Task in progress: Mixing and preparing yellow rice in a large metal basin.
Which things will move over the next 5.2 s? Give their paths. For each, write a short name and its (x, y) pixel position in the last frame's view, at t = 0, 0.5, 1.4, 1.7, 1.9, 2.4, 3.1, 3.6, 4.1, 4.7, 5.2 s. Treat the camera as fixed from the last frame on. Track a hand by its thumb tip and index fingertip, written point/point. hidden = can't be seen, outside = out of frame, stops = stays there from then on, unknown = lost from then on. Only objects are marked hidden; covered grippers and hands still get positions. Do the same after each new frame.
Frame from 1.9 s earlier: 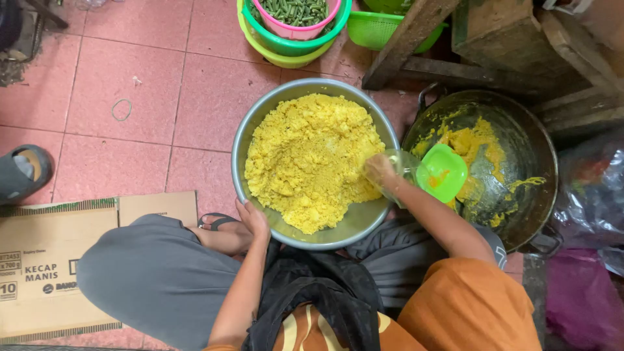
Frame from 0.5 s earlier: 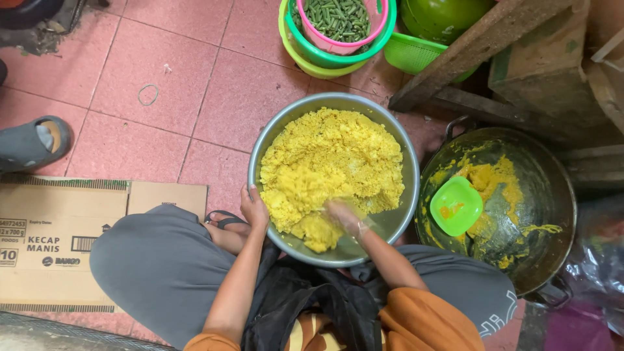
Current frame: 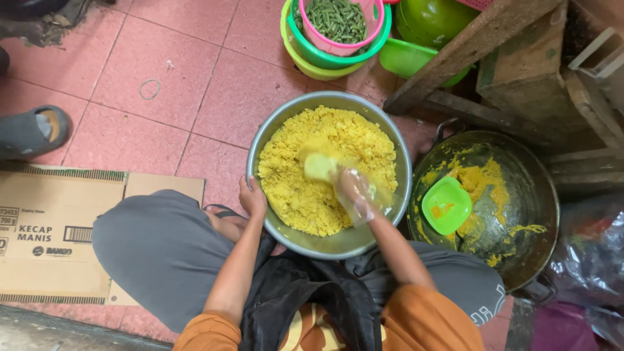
pale yellow-green rice paddle: (330, 172) (345, 176) (373, 197) (351, 191) (335, 191) (319, 200) (368, 217) (354, 205) (356, 199) (335, 189) (313, 192)
left hand: (252, 177)/(248, 174) (252, 178)/(248, 175) (253, 179)/(243, 166) (253, 176)/(244, 163) (254, 173)/(246, 160) (252, 173)/(244, 160) (247, 175)/(237, 162) (247, 178)/(238, 163) (257, 171)/(247, 159) (264, 171)/(253, 158) (259, 173)/(248, 161)
right hand: (335, 169)/(341, 171) (355, 179)/(356, 179) (365, 197)/(368, 192) (341, 188)/(345, 186) (329, 187)/(335, 186) (323, 215)/(320, 205) (359, 215)/(367, 214) (364, 211)/(366, 211) (355, 194)/(358, 194) (330, 193)/(334, 192) (317, 204)/(316, 198)

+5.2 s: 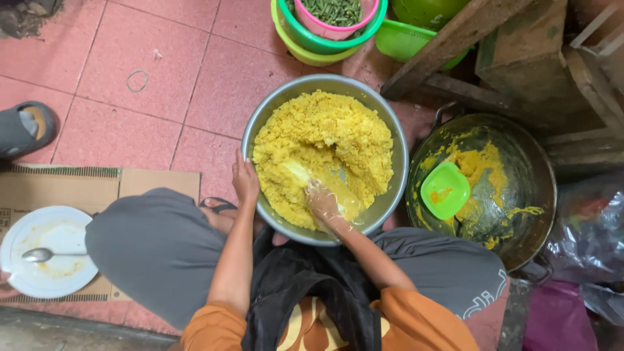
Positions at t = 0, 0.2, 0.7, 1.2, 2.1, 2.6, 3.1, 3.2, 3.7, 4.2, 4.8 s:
pale yellow-green rice paddle: (304, 179) (297, 199) (303, 192) (289, 196) (324, 182) (344, 188) (337, 181) (300, 181) (376, 176) (329, 178) (299, 184)
right hand: (309, 191)/(308, 186) (298, 211)/(298, 200) (302, 200)/(307, 196) (285, 200)/(298, 197) (323, 182)/(332, 187) (342, 193)/(345, 188) (339, 187)/(339, 188) (303, 188)/(306, 191) (351, 185)/(353, 187) (330, 183)/(335, 187) (306, 191)/(301, 183)

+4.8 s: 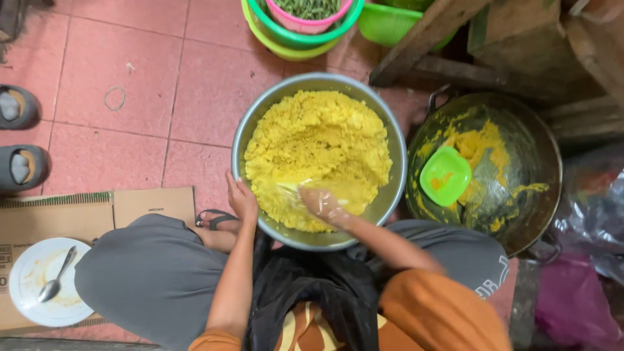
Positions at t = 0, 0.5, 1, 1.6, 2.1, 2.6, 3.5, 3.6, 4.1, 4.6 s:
pale yellow-green rice paddle: (298, 193) (334, 177) (312, 195) (392, 132) (348, 167) (378, 121) (328, 169) (326, 178) (314, 138) (273, 190)
left hand: (240, 179)/(227, 169) (240, 183)/(228, 172) (241, 177)/(229, 165) (235, 169)/(220, 158) (244, 180)/(238, 172) (246, 189)/(238, 176) (235, 148)/(225, 133) (232, 163)/(213, 152) (238, 199)/(227, 187) (236, 195)/(222, 185)
right hand: (307, 199)/(301, 192) (335, 177)/(338, 184) (318, 196)/(319, 197) (402, 133)/(403, 134) (357, 175)/(357, 174) (382, 127)/(384, 134) (331, 175)/(341, 179) (328, 185)/(341, 190) (316, 143)/(324, 148) (282, 192)/(289, 191)

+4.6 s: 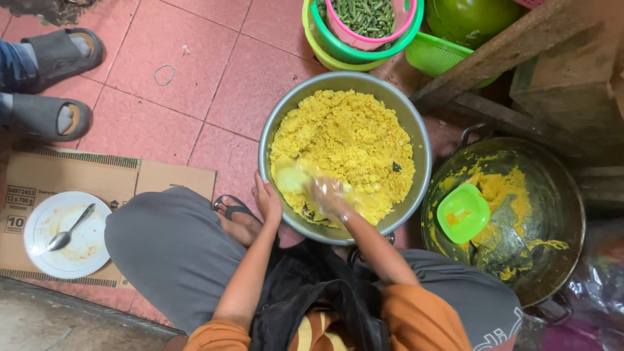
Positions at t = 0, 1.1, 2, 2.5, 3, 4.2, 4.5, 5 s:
pale yellow-green rice paddle: (302, 182) (396, 192) (327, 220) (317, 192) (325, 195) (380, 142) (314, 178) (334, 205)
large metal basin of yellow rice: (345, 158) (343, 160) (353, 176) (348, 175) (344, 178) (334, 178) (337, 183) (333, 185)
left hand: (266, 181)/(255, 170) (304, 236)/(287, 230) (274, 194)/(262, 179) (271, 194)/(258, 179) (271, 196)/(258, 178) (270, 188)/(244, 177) (272, 192)/(246, 181) (269, 193)/(249, 182)
right hand: (311, 185)/(316, 187) (400, 196)/(403, 200) (332, 232)/(334, 231) (328, 200)/(326, 203) (328, 204)/(338, 188) (397, 152)/(384, 147) (328, 187)/(324, 196) (341, 209)/(344, 217)

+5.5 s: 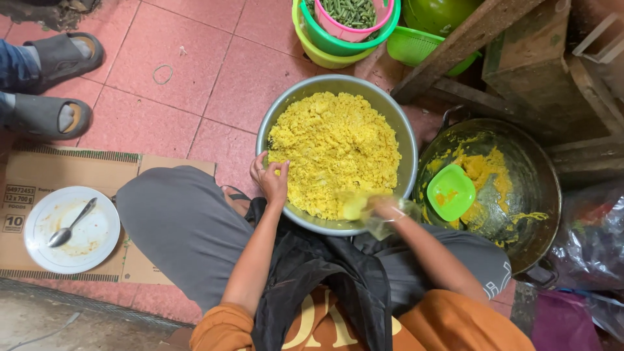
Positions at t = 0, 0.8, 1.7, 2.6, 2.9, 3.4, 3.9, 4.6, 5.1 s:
pale yellow-green rice paddle: (361, 206) (344, 205) (325, 175) (307, 200) (306, 198) (305, 197) (309, 176) (297, 146) (294, 138)
left hand: (288, 163)/(283, 168) (270, 160)/(246, 155) (264, 149)/(247, 148) (266, 153)/(250, 151) (262, 154)/(248, 152) (261, 154)/(250, 151) (263, 159)/(247, 155) (255, 159)/(249, 155) (257, 160)/(250, 156)
right hand: (365, 208)/(363, 207) (346, 190)/(343, 195) (332, 176)/(333, 180) (311, 204)/(318, 202) (310, 203)/(316, 192) (310, 203)/(314, 189) (312, 184)/(319, 183) (297, 154)/(305, 155) (293, 149)/(299, 147)

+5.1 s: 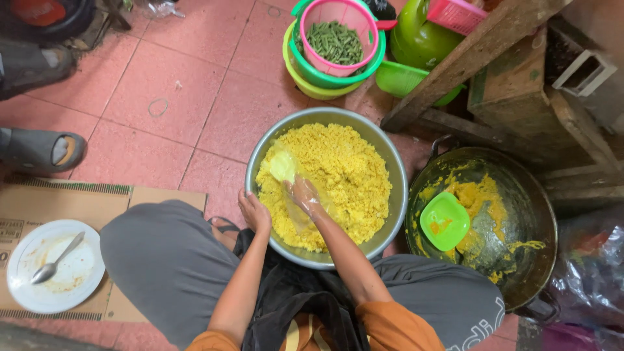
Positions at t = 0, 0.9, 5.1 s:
pale yellow-green rice paddle: (286, 171) (283, 178) (455, 220)
large metal basin of yellow rice: (327, 188) (326, 192) (280, 205)
right hand: (285, 182)/(292, 179) (279, 188)/(287, 182) (457, 218)/(457, 219)

